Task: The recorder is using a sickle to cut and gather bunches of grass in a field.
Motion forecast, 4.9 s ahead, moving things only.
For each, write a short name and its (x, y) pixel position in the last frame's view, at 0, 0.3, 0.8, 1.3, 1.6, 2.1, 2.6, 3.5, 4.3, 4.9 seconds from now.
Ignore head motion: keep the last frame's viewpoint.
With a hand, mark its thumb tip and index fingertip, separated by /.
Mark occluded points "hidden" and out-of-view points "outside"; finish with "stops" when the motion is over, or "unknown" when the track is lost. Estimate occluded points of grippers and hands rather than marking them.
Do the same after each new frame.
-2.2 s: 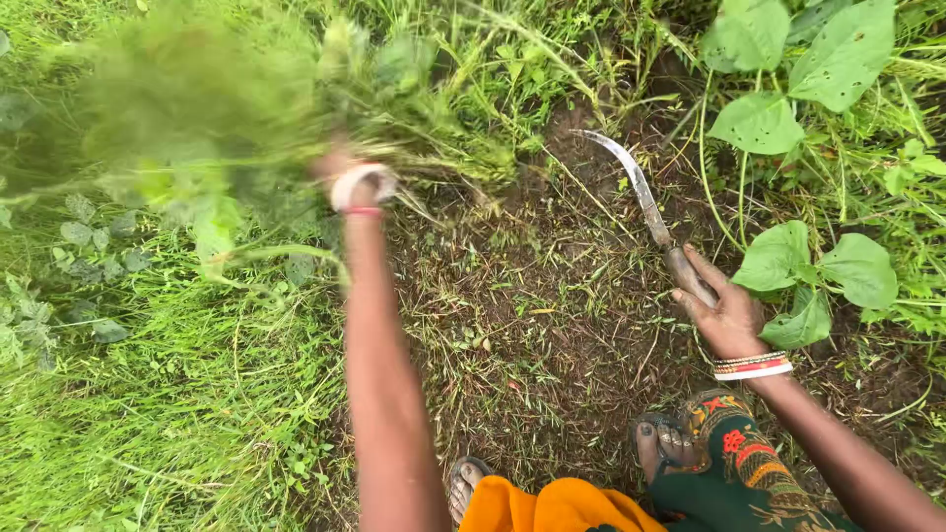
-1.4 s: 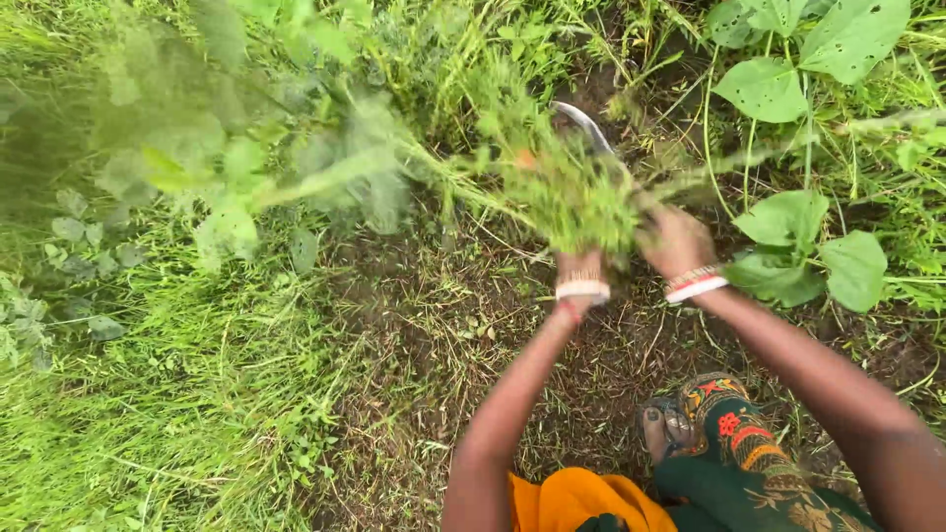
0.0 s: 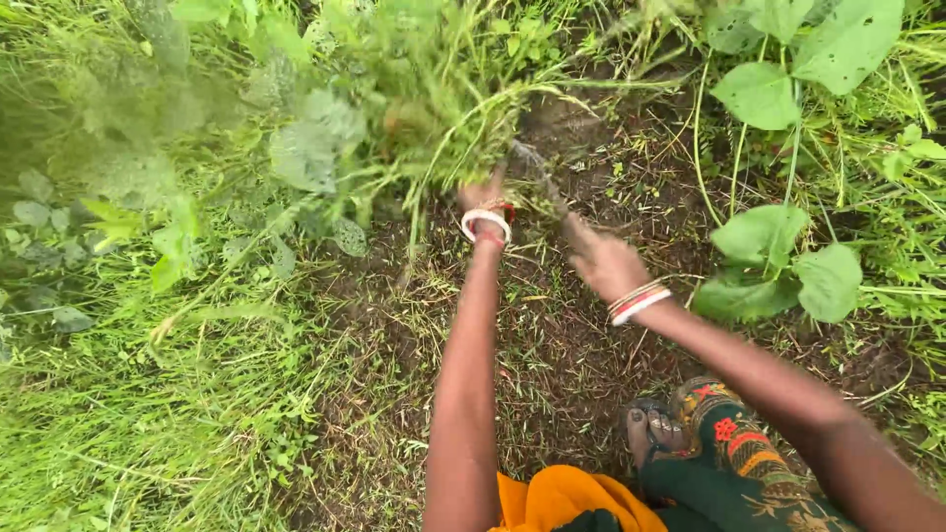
curved sickle with wooden handle: (550, 192) (558, 213) (609, 271) (533, 208) (574, 299) (616, 255) (602, 239) (601, 129) (519, 182) (485, 204)
bunch of long green grass: (451, 126) (518, 84) (543, 92) (441, 120) (477, 98) (539, 95) (363, 15) (453, 37) (536, 31) (549, 48)
left hand: (489, 168)/(489, 189) (514, 145)/(519, 157) (530, 177)/(531, 175) (487, 177)/(475, 176) (528, 169)/(504, 177) (556, 195)/(551, 187) (405, 81)/(377, 90) (478, 130)/(482, 113) (515, 100)/(519, 90) (511, 155)/(502, 143)
right hand: (579, 259)/(575, 210) (577, 266)/(574, 213) (644, 346)/(645, 290) (566, 254)/(551, 209) (626, 364)/(603, 312) (652, 331)/(660, 274) (633, 312)/(641, 257) (619, 193)/(636, 145) (518, 234)/(536, 193) (492, 250)/(505, 203)

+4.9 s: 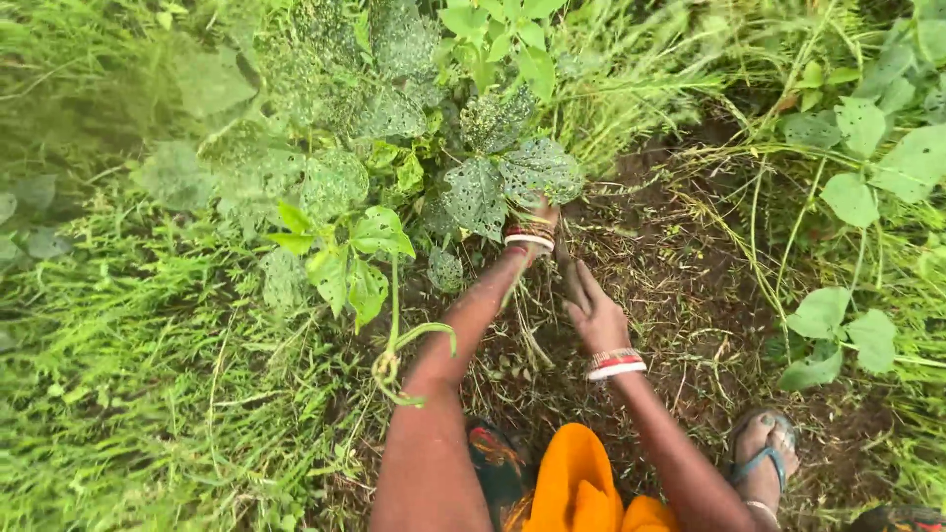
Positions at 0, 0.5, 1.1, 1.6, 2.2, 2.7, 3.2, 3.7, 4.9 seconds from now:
curved sickle with wooden handle: (562, 257) (592, 304) (558, 242) (556, 234) (541, 283) (579, 241) (518, 238) (523, 301) (530, 294)
bunch of long green grass: (609, 115) (627, 152) (545, 85) (584, 101) (572, 103) (479, 96) (528, 103) (499, 84) (484, 98)
left hand: (558, 207)/(542, 192) (605, 238)/(599, 231) (510, 220)/(493, 205) (515, 168)/(495, 155) (504, 177)/(503, 180) (465, 179)/(438, 167) (497, 186)/(488, 186) (477, 177)/(458, 168) (479, 179)/(471, 171)
right hand: (566, 304)/(583, 259) (592, 354)/(608, 307) (565, 300)/(577, 256) (565, 275)/(565, 226) (561, 326)/(558, 283) (591, 313)/(606, 267) (550, 276)/(536, 232) (573, 368)/(565, 345) (573, 357)/(554, 306)

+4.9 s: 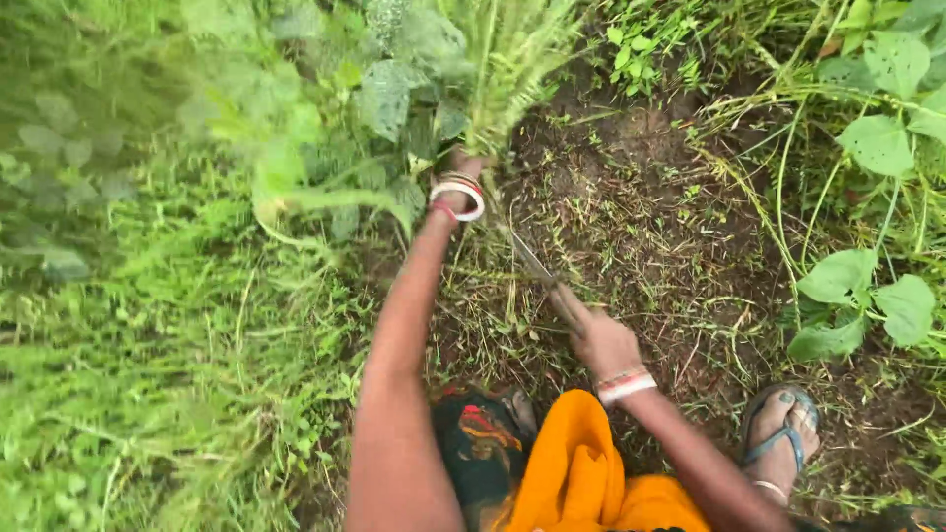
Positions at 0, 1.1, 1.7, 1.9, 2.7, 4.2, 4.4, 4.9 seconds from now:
curved sickle with wooden handle: (538, 269) (552, 51) (532, 39) (444, 71) (436, 207) (496, 353) (482, 365) (503, 413)
bunch of long green grass: (506, 74) (76, 387) (89, 393) (99, 429) (163, 203) (437, 279) (365, 298) (456, 226)
left hand: (499, 156)/(494, 148) (213, 357)/(204, 355) (224, 357)/(234, 342) (253, 378)/(245, 405) (360, 267)/(328, 271) (456, 379)/(453, 375) (432, 360)/(410, 350) (456, 326)/(445, 304)
right hand: (578, 334)/(561, 282) (562, 130)/(579, 73) (576, 121)/(573, 49) (511, 159)/(492, 94) (490, 247)/(444, 217) (539, 400)/(517, 359) (528, 422)/(507, 373) (556, 466)/(529, 414)

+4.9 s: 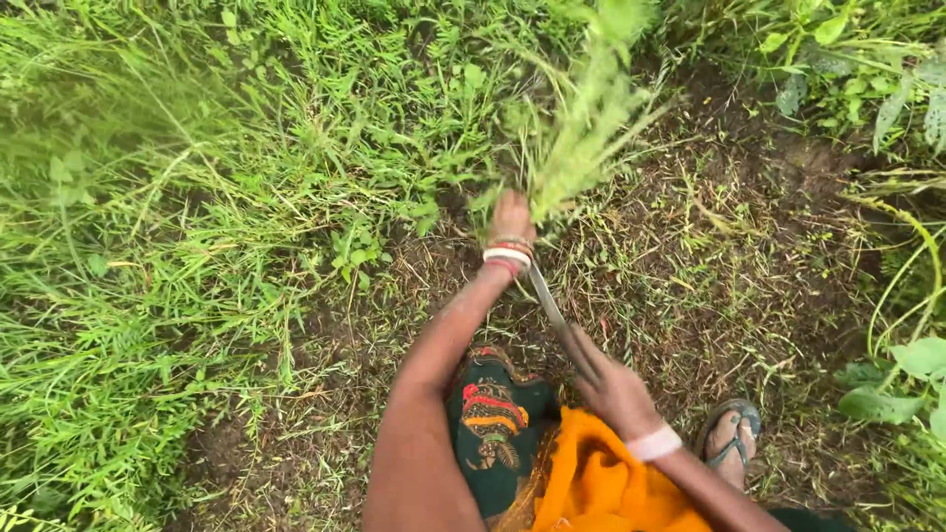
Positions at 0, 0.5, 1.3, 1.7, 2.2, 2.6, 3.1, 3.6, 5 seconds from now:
curved sickle with wooden handle: (551, 310) (553, 282) (545, 245) (522, 227) (814, 157) (610, 223) (664, 213) (761, 211) (530, 237)
bunch of long green grass: (579, 136) (367, 92) (330, 107) (325, 109) (331, 119) (357, 109) (344, 119) (385, 106) (458, 117)
left hand: (518, 226)/(518, 201) (360, 176)/(357, 159) (372, 174)/(346, 173) (369, 177)/(349, 192) (377, 183)/(356, 193) (395, 179)/(371, 190) (385, 186)/(358, 179) (424, 148)/(402, 139) (454, 212)/(446, 206)
right hand: (575, 376)/(579, 321) (588, 352)/(596, 305) (567, 299)/(570, 256) (575, 244)/(567, 223) (789, 253)/(815, 229) (565, 334)/(573, 303) (750, 243)/(741, 243) (660, 279)/(677, 265) (537, 297)/(544, 262)

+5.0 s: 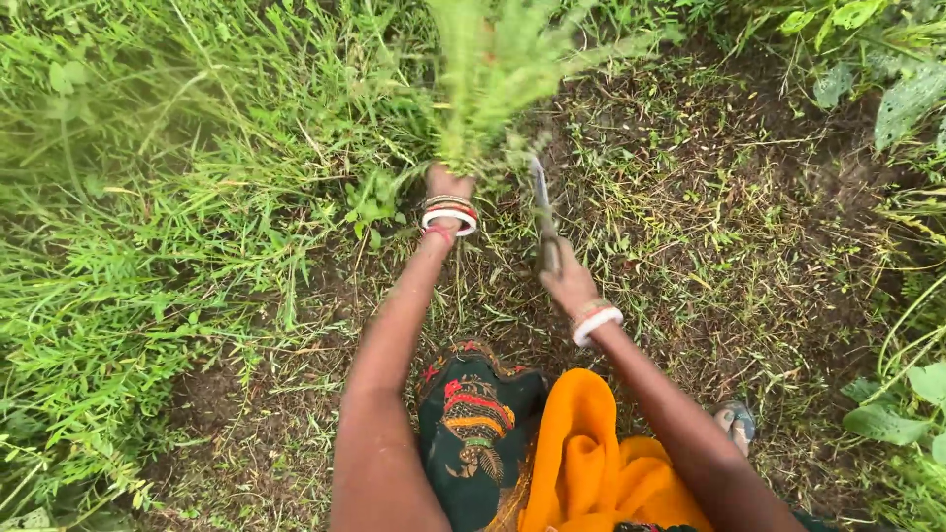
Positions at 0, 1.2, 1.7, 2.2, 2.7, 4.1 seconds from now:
curved sickle with wooden handle: (544, 214) (553, 237) (503, 255) (530, 291) (500, 298) (438, 339)
bunch of long green grass: (485, 81) (381, 111) (514, 91) (541, 107) (350, 90) (371, 83)
left hand: (468, 180)/(460, 173) (433, 190)/(428, 193) (483, 184)/(462, 146) (479, 198)/(473, 167) (415, 145)/(388, 145) (394, 101)/(393, 109)
right hand: (543, 276)/(554, 241) (561, 318)/(571, 276) (514, 315)/(517, 269) (552, 364)/(546, 317) (527, 364)/(525, 325) (486, 410)/(470, 352)

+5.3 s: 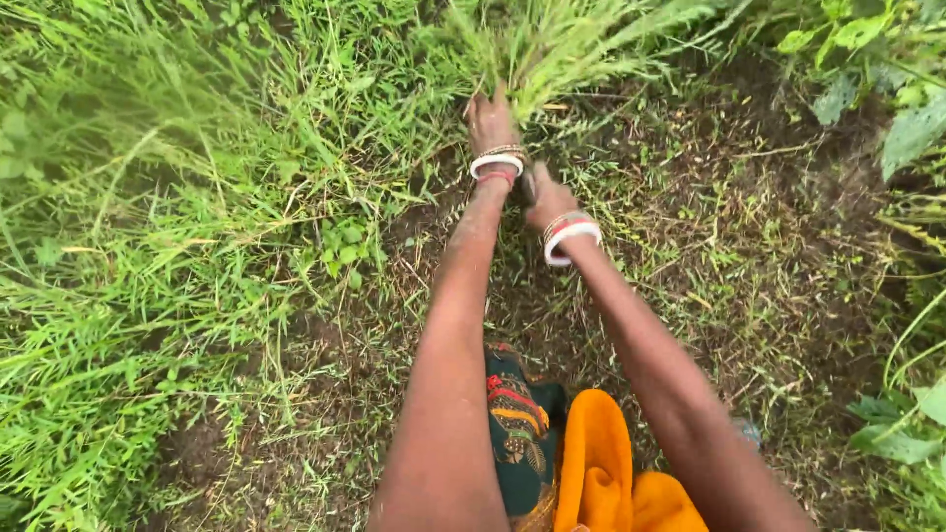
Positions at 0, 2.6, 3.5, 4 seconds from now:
curved sickle with wooden handle: (528, 174) (490, 230) (563, 187) (476, 174)
right hand: (533, 214)/(533, 184) (514, 307)/(512, 269) (555, 274)/(586, 216) (484, 244)/(487, 188)

